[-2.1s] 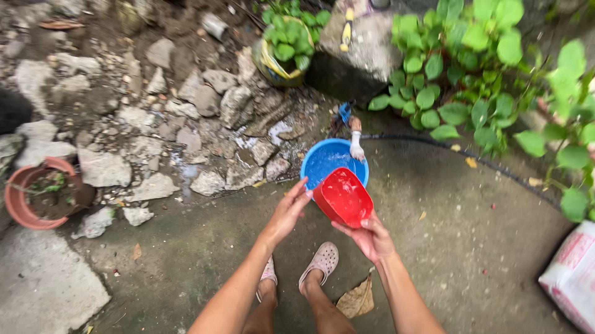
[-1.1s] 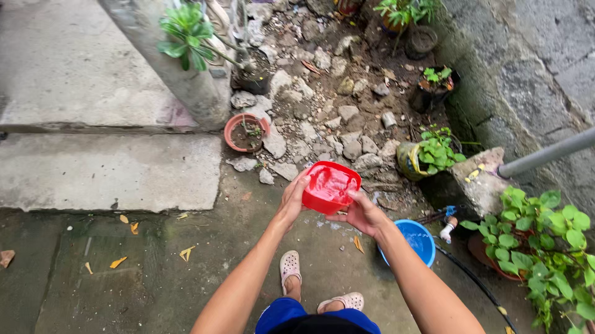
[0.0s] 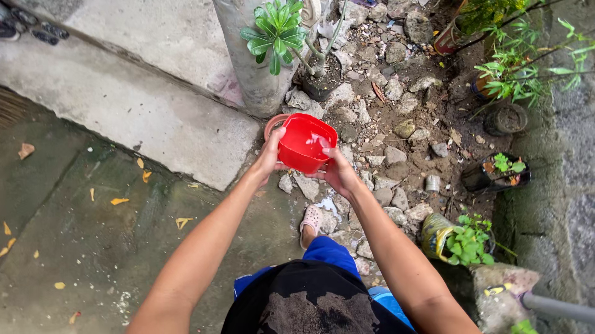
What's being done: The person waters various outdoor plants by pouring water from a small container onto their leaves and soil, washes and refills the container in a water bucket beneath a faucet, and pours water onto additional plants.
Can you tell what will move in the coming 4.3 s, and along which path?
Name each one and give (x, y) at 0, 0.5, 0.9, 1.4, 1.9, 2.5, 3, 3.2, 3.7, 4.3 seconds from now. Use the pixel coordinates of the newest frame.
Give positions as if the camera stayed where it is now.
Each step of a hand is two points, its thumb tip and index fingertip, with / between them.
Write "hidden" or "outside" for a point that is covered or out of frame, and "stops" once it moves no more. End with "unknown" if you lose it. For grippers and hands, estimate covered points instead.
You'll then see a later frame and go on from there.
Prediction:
red plastic water dipper: (307, 143) (325, 108) (325, 92) (317, 60) (321, 53) (315, 56) (316, 51) (319, 51) (318, 59) (366, 60)
left hand: (281, 127)/(289, 130) (301, 95)/(306, 101) (297, 78)/(305, 87) (304, 79)/(307, 73) (303, 55)/(307, 67) (296, 60)/(304, 71) (294, 58)/(302, 66) (294, 52)/(296, 62) (297, 65)/(304, 74) (313, 37)/(308, 50)
right hand: (326, 148)/(314, 142) (344, 111)/(335, 102) (340, 94)/(334, 86) (328, 68)/(343, 57) (328, 60)/(345, 51) (323, 62)/(338, 52) (325, 55)/(334, 48) (328, 57)/(336, 50) (325, 62)/(342, 54) (382, 65)/(371, 70)

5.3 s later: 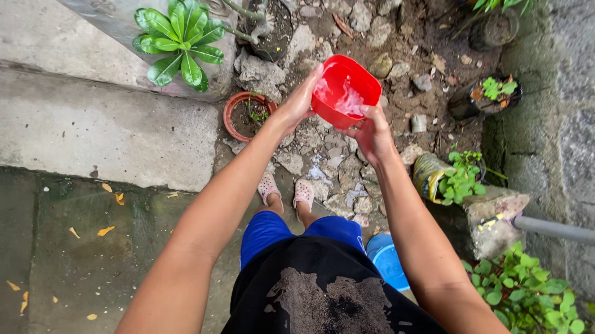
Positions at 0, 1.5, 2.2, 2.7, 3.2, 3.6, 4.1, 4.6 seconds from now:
red plastic water dipper: (346, 91) outside outside outside outside outside outside outside
left hand: (317, 66)/(325, 69) outside outside outside outside outside outside outside
right hand: (364, 107)/(357, 89) outside outside outside outside outside outside outside

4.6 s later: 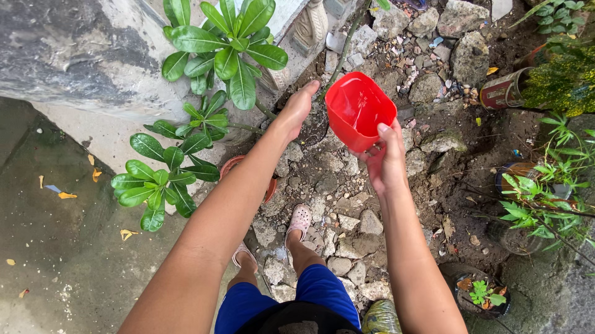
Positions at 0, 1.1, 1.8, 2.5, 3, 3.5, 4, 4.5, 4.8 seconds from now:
red plastic water dipper: (360, 111) (297, 168) (175, 185) (107, 236) (133, 221) (221, 146) (271, 89) (400, 168) (435, 216)
left hand: (315, 86)/(314, 82) (265, 146)/(276, 136) (171, 141)/(195, 147) (148, 165)/(170, 147) (139, 153)/(165, 134) (192, 96)/(213, 78) (223, 27)/(246, 16) (369, 111)/(380, 100) (426, 178)/(424, 166)
right hand: (379, 130)/(383, 111) (312, 188)/(317, 150) (171, 212)/(227, 149) (88, 274)/(168, 202) (126, 262)/(201, 194) (212, 172)/(292, 116) (313, 120)/(332, 64) (445, 209)/(424, 162) (481, 265)/(466, 212)

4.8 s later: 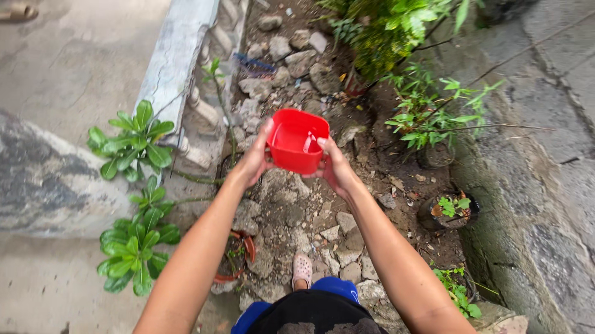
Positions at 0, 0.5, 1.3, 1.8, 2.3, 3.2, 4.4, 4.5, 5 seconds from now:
red plastic water dipper: (297, 141) (304, 178) (313, 327) outside outside outside hidden hidden hidden
left hand: (265, 121)/(282, 127) (276, 163)/(289, 162) (287, 308)/(306, 292) outside outside outside unknown
right hand: (321, 141)/(317, 131) (336, 177)/(326, 169) outside/(331, 320) outside outside unknown

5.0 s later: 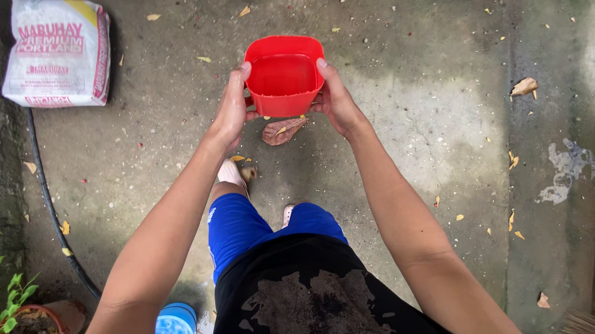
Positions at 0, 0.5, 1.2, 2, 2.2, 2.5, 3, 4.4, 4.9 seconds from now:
red plastic water dipper: (284, 76) outside outside outside outside outside outside outside outside
left hand: (243, 66)/(256, 64) outside outside outside outside outside outside outside outside
right hand: (326, 63)/(301, 66) outside outside outside outside outside outside outside outside

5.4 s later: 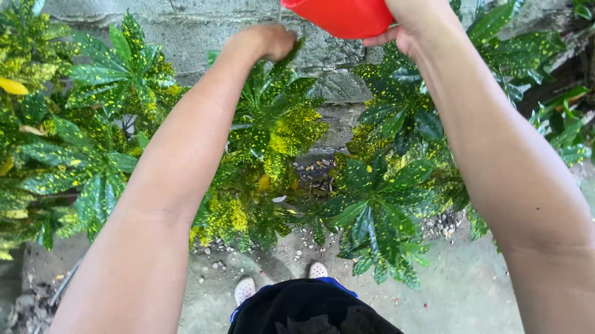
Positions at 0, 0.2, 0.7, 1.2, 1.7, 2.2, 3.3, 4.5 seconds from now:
red plastic water dipper: (340, 9) (341, 11) (336, 5) outside outside outside (206, 85) (146, 173)
left hand: (283, 39)/(286, 38) (285, 39)/(292, 34) (288, 37)/(278, 33) (283, 48)/(272, 54) (263, 33)/(260, 38) (140, 53)/(147, 57) (193, 124)/(192, 115) (87, 202)/(93, 164)
right hand: outside outside outside outside outside outside (196, 64)/(235, 34) (146, 140)/(173, 123)

